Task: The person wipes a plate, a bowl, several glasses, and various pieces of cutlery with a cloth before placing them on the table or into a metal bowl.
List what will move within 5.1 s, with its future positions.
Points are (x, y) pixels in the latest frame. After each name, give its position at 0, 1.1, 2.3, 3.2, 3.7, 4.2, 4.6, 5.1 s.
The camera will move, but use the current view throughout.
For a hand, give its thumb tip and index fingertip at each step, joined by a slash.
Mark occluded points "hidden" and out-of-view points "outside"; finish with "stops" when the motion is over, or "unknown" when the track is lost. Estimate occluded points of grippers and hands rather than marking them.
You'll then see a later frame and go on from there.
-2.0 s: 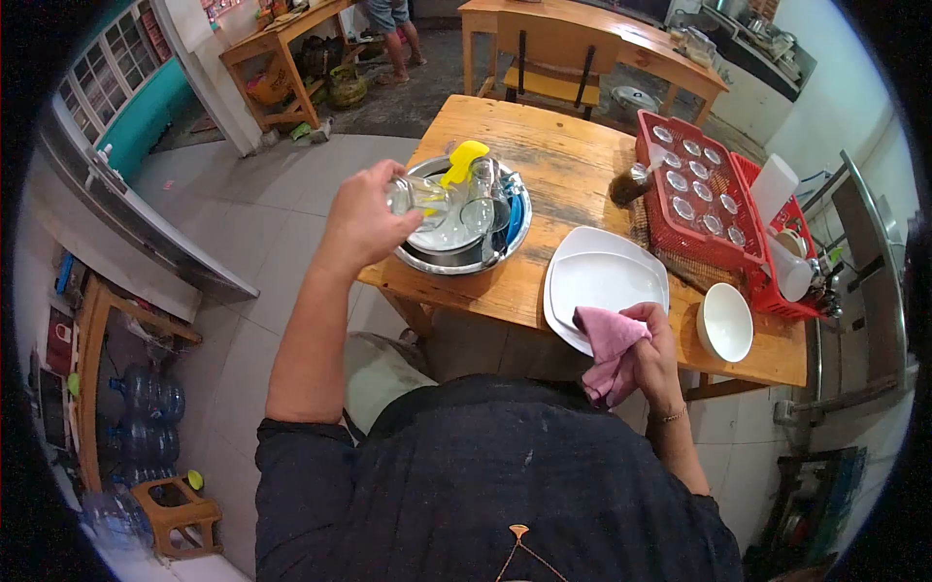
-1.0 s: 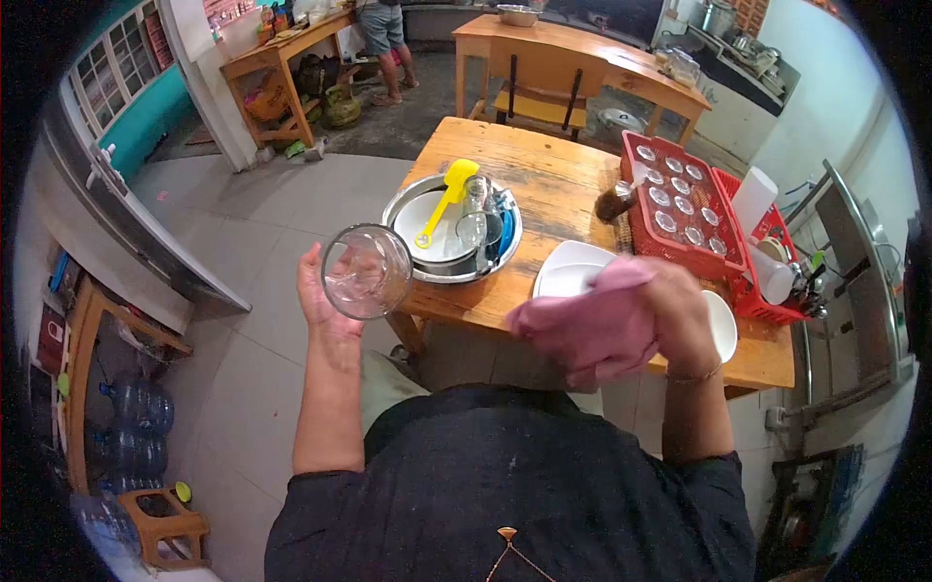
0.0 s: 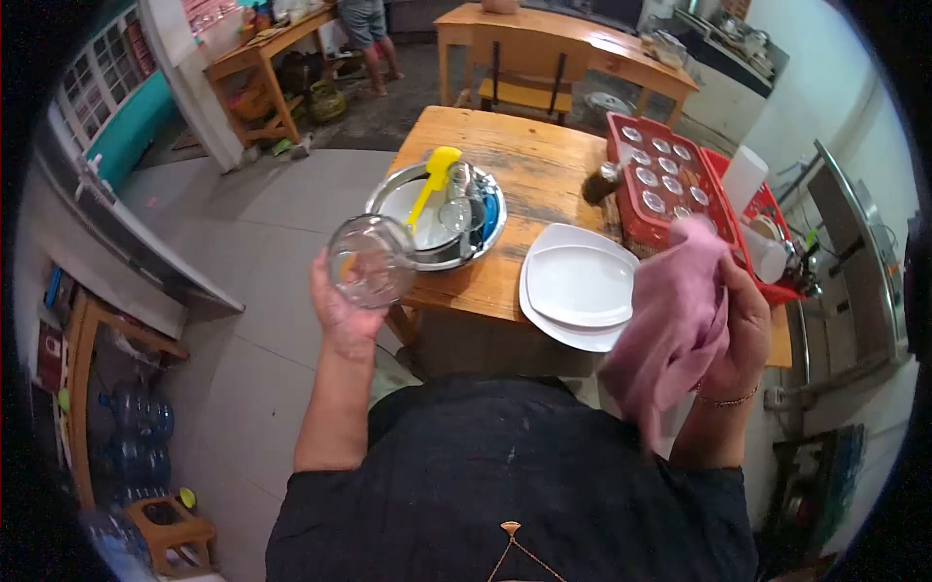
pink cloth: (670, 320) (423, 317) (440, 294) (526, 198) (454, 184) (462, 178) (484, 194) (440, 214)
tall clear drinking glass: (367, 263) (411, 263) (424, 257) (451, 282) (453, 266) (453, 273) (452, 289) (460, 299)
left hand: (320, 256)/(360, 250) (372, 212)/(392, 214) (373, 217)/(391, 213) (422, 256)/(473, 252) (412, 219)/(455, 205) (464, 283)/(466, 236) (429, 299)/(488, 265) (483, 314)/(484, 250)
right hand: (730, 258)/(692, 240) (408, 352)/(397, 315) (422, 317)/(415, 270) (496, 183)/(497, 190) (434, 225)/(433, 176) (440, 197)/(449, 188) (455, 218)/(456, 197) (431, 237)/(453, 216)

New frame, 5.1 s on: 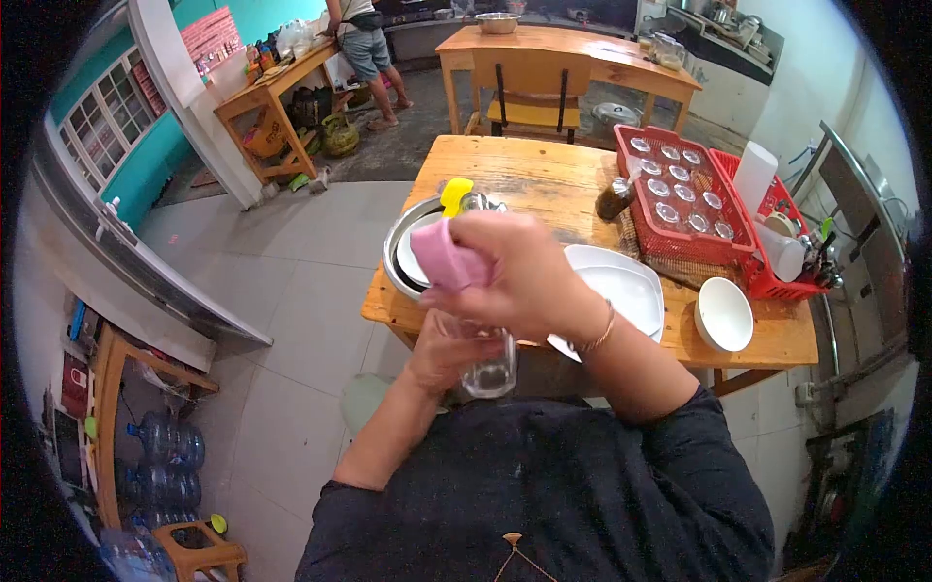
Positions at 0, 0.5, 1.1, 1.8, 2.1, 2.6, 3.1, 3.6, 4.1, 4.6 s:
pink cloth: (449, 258) (496, 254) (489, 318) (501, 284) (436, 286) (455, 272) (428, 286) (441, 275) (450, 260) (521, 237)
tall clear drinking glass: (476, 335) (457, 322) (421, 284) (391, 263) (447, 273) (460, 306) (469, 331) (490, 345) (487, 332) (461, 329)
left hand: (499, 348)/(497, 285) (455, 298)/(436, 250) (465, 295)/(382, 248) (411, 255)/(356, 230) (459, 271)/(468, 224) (413, 249)/(461, 238) (432, 282)/(484, 250) (514, 339)/(509, 300) (529, 337)/(522, 295) (442, 371)/(494, 297)
right hand: (442, 280)/(462, 257) (465, 242)/(467, 249) (465, 252)/(435, 272) (487, 283)/(474, 280) (443, 326)/(423, 273) (483, 303)/(467, 248) (447, 299)/(432, 232) (453, 297)/(445, 227) (469, 284)/(464, 230) (530, 226)/(516, 218)

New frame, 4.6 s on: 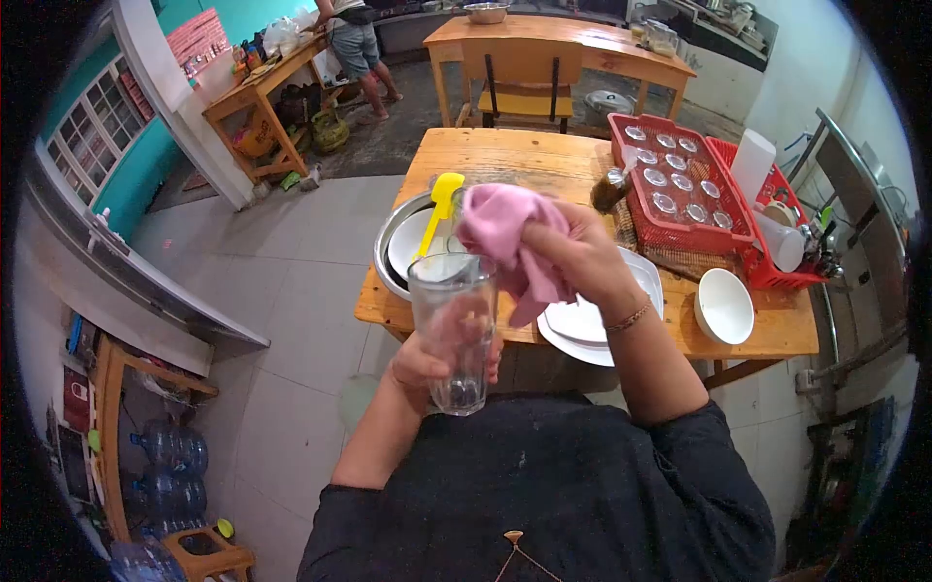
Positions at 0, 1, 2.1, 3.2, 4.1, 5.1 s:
pink cloth: (514, 237) (571, 258) (532, 323) (634, 308) (620, 305) (732, 390)
tall clear drinking glass: (454, 335) (382, 261) (499, 323) (518, 264) (558, 233) (751, 262)
left hand: (436, 379)/(489, 299) (433, 295)/(369, 240) (475, 357)/(483, 269) (473, 216)/(501, 221) (599, 222)/(550, 162) (777, 282)/(768, 222)
right hand: (524, 226)/(509, 216) (566, 252)/(544, 238) (522, 344)/(504, 323) (635, 316)/(664, 274) (623, 282)/(632, 280) (738, 363)/(764, 324)

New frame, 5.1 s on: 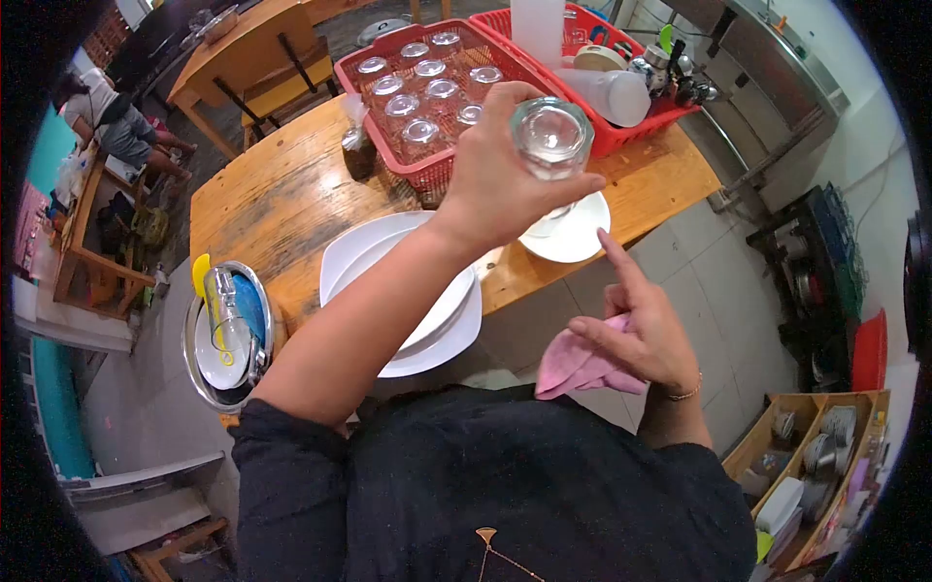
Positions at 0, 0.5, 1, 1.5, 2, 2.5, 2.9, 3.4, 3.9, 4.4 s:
pink cloth: (585, 362) (627, 362) (608, 359) (606, 346) (604, 355) (497, 388) (481, 404) (469, 397) (383, 383) (170, 363)
tall clear drinking glass: (548, 163) (569, 188) stops
clear glass mug with handle: (223, 306) (223, 306) (223, 306) (223, 306) (223, 306) (223, 306) (223, 306) (217, 309) (137, 350) (173, 338)
left hand: (595, 186)/(538, 99) (605, 198)/(563, 142) (602, 219)/(568, 144) (603, 224)/(556, 143) (230, 272)/(232, 265) (211, 328)/(211, 325) (227, 297)/(237, 305) (209, 294)/(215, 285) (133, 347)/(100, 339) (150, 345)/(176, 308)
right hand: (577, 328)/(609, 239) (627, 330)/(646, 271) (609, 327)/(621, 275) (609, 306)/(623, 267) (639, 334)/(606, 304) (512, 368)/(500, 330) (484, 386)/(483, 358) (465, 377)/(467, 356) (387, 354)/(365, 332) (181, 412)/(174, 375)

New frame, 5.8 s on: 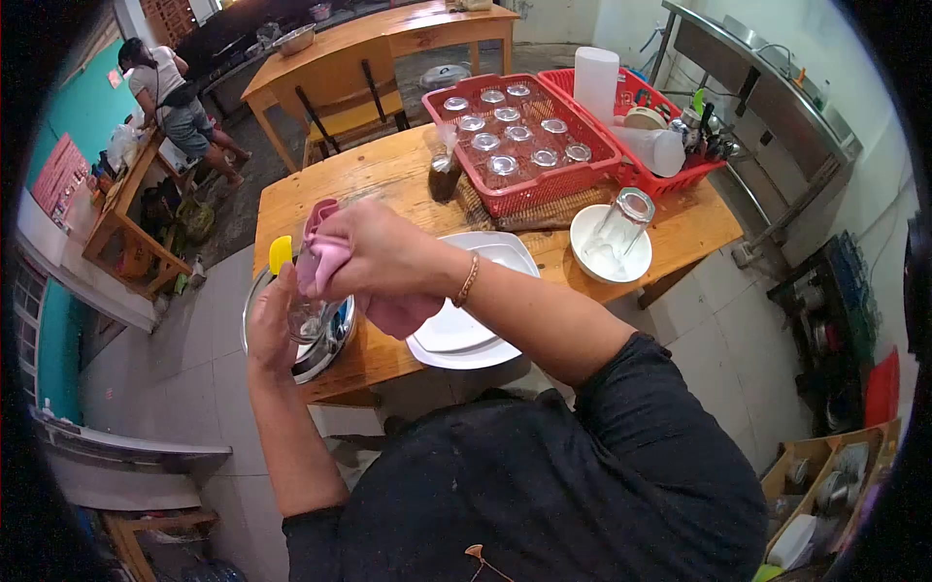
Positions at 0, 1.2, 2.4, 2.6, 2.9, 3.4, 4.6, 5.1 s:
pink cloth: (349, 274) (353, 250) (309, 231) (323, 241) (319, 258) (339, 234) (421, 312) (320, 279)
clear glass mug with handle: (309, 303) (298, 259) (357, 301) (350, 321) (313, 335) (315, 316) (388, 482) (350, 380)
left hand: (287, 272)/(308, 259) (331, 245)/(293, 242) (394, 317)/(367, 264) (377, 323)/(362, 279) (274, 331)/(341, 281) (307, 303)/(311, 275) (433, 456)/(373, 364) (284, 314)/(277, 260)
right hand: (317, 295)/(333, 271) (352, 215)/(338, 218) (310, 248)/(314, 226) (292, 231)/(289, 220) (322, 220)/(312, 233) (330, 200)/(320, 205) (502, 385)/(384, 251) (414, 264)/(365, 293)

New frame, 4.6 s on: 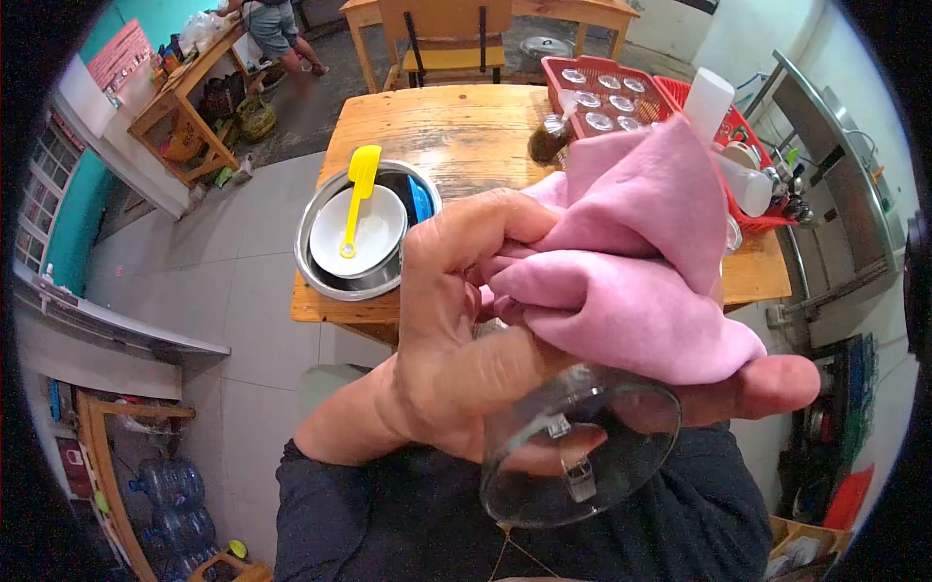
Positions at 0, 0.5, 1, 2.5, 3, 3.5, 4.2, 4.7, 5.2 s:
pink cloth: (633, 255) (480, 187) (530, 136) (422, 151) (414, 158) (397, 170) (437, 99) (643, 201) (428, 155)
clear glass mug with handle: (568, 436) (484, 309) (587, 223) (653, 104) (644, 107) (647, 110) hidden hidden hidden
yellow spatula: (358, 194) (358, 194) (358, 194) (358, 194) (358, 194) (358, 194) (358, 194) (382, 195) (416, 192)
left hand: (577, 412)/(567, 295) (446, 208)/(413, 153) (587, 280)/(520, 147) (439, 176)/(387, 154) (422, 178)/(375, 162) (380, 180)/(365, 165) (276, 119)/(306, 115) (372, 218)/(361, 219) (425, 205)/(436, 189)
right hand: (788, 329)/(638, 180) (577, 208)/(502, 221) (645, 187)/(602, 182) (654, 106)/(649, 96) (644, 104)/(639, 101) (639, 79)/(643, 71) (401, 28)/(387, 18) (676, 122)/(639, 111) (409, 131)/(429, 104)

